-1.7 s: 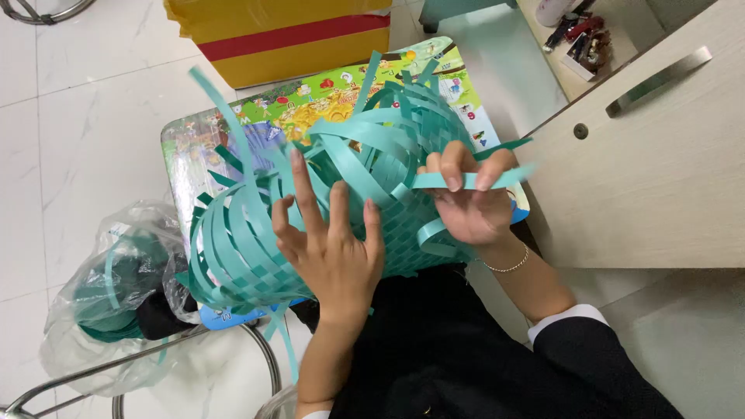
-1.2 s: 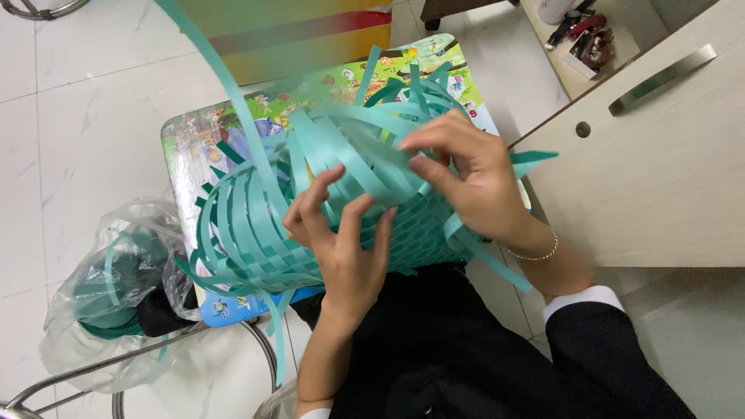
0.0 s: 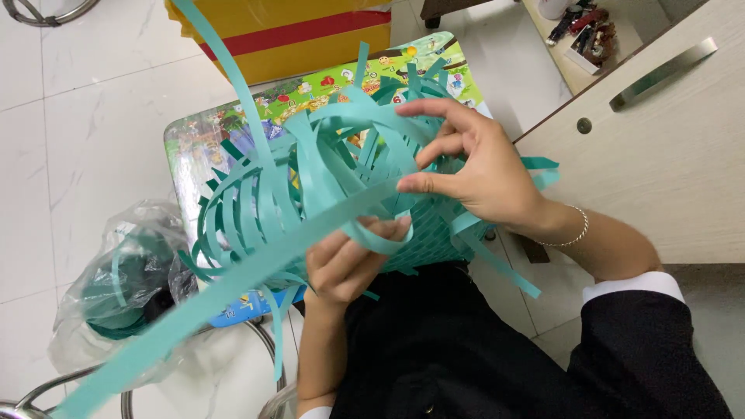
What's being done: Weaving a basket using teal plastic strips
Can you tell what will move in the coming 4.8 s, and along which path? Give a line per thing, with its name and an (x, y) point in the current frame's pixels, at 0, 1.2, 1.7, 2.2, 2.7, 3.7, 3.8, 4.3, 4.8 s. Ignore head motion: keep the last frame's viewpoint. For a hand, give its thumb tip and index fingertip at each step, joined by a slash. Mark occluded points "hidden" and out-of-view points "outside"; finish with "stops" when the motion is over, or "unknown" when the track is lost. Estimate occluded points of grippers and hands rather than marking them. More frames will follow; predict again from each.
left hand: (392, 220)/(397, 224) (390, 205)/(387, 192) (393, 214)/(369, 209) (379, 206)/(382, 206) (385, 219)/(388, 227) (388, 206)/(372, 194) (389, 206)/(370, 191) (394, 204)/(377, 205) (388, 200)/(392, 206)
right hand: (403, 200)/(399, 112) (410, 205)/(392, 177) (410, 209)/(407, 198) (401, 218)/(412, 205) (403, 201)/(415, 194) (392, 191)/(422, 196) (386, 191)/(416, 193) (398, 175)/(432, 196) (398, 191)/(420, 180)

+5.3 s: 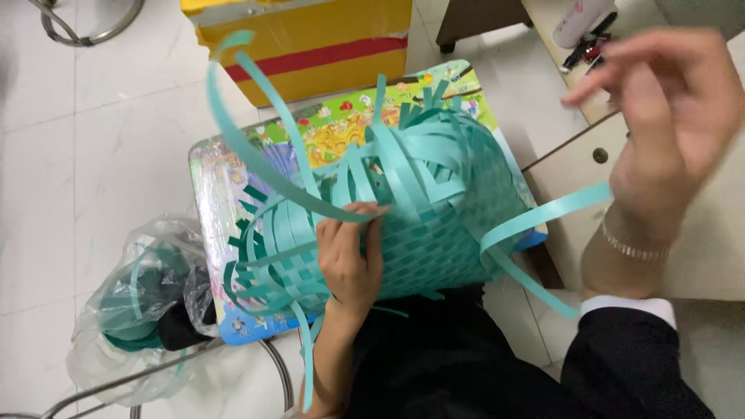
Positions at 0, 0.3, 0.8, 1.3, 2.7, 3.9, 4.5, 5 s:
teal woven plastic basket: (378, 221) (391, 219) (375, 200) (367, 198) (332, 222) (342, 230) stops
left hand: (379, 217)/(378, 207) (382, 227)/(383, 213) (373, 221)/(373, 203) (368, 210)/(363, 186) (353, 188)/(357, 193) (334, 215)/(340, 218) (352, 228)/(354, 225) (358, 198)/(342, 194)
right hand: (635, 70)/(625, 54) outside outside outside (401, 191)/(384, 179) (387, 203)/(394, 190) (389, 207)/(407, 203) (379, 205)/(398, 205)

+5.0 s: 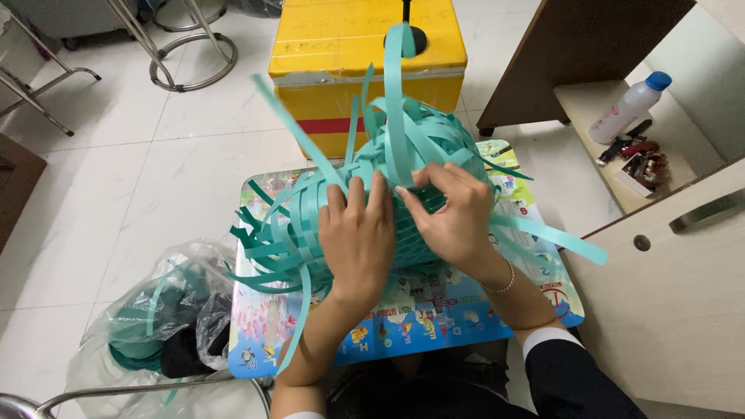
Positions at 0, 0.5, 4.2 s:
teal woven plastic basket: (372, 204) (377, 193) (410, 194)
left hand: (386, 185)/(375, 180) (405, 182)/(387, 169) (399, 172)/(396, 177)
right hand: (401, 188)/(416, 188) (419, 178)/(431, 180) unknown

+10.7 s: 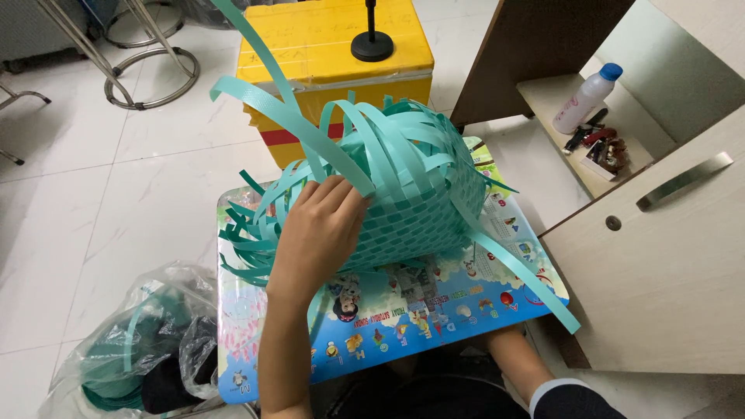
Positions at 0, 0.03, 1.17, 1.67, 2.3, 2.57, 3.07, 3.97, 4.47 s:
left hand: (361, 195)/(371, 188) (362, 195)/(371, 188) (362, 195)/(368, 188) (365, 194)/(372, 189) (369, 202)/(364, 198) (369, 201)/(370, 188) (357, 188)/(366, 169) stops

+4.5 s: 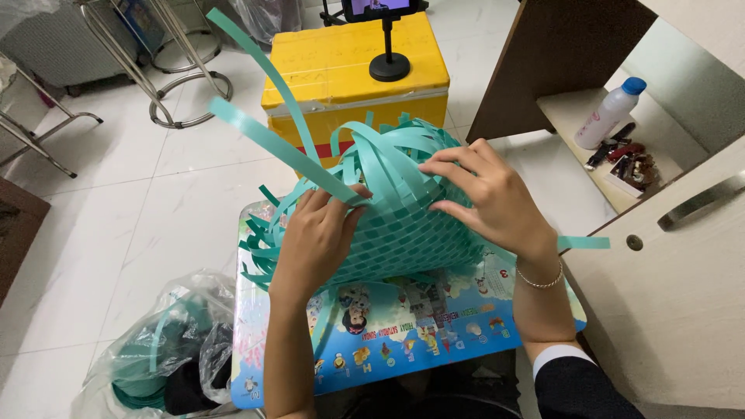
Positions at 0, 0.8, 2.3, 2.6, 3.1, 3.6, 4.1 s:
left hand: (359, 202)/(367, 189) (352, 204)/(376, 192) (368, 206)/(348, 214) (364, 203)/(356, 206) (367, 205)/(357, 208) (375, 217)/(355, 221) (378, 218)/(360, 225)
right hand: (433, 203)/(426, 171) (427, 200)/(426, 180) (427, 204)/(427, 177) (425, 202)/(421, 167) (428, 201)/(428, 171) (450, 208)/(434, 181) (451, 208)/(431, 177)

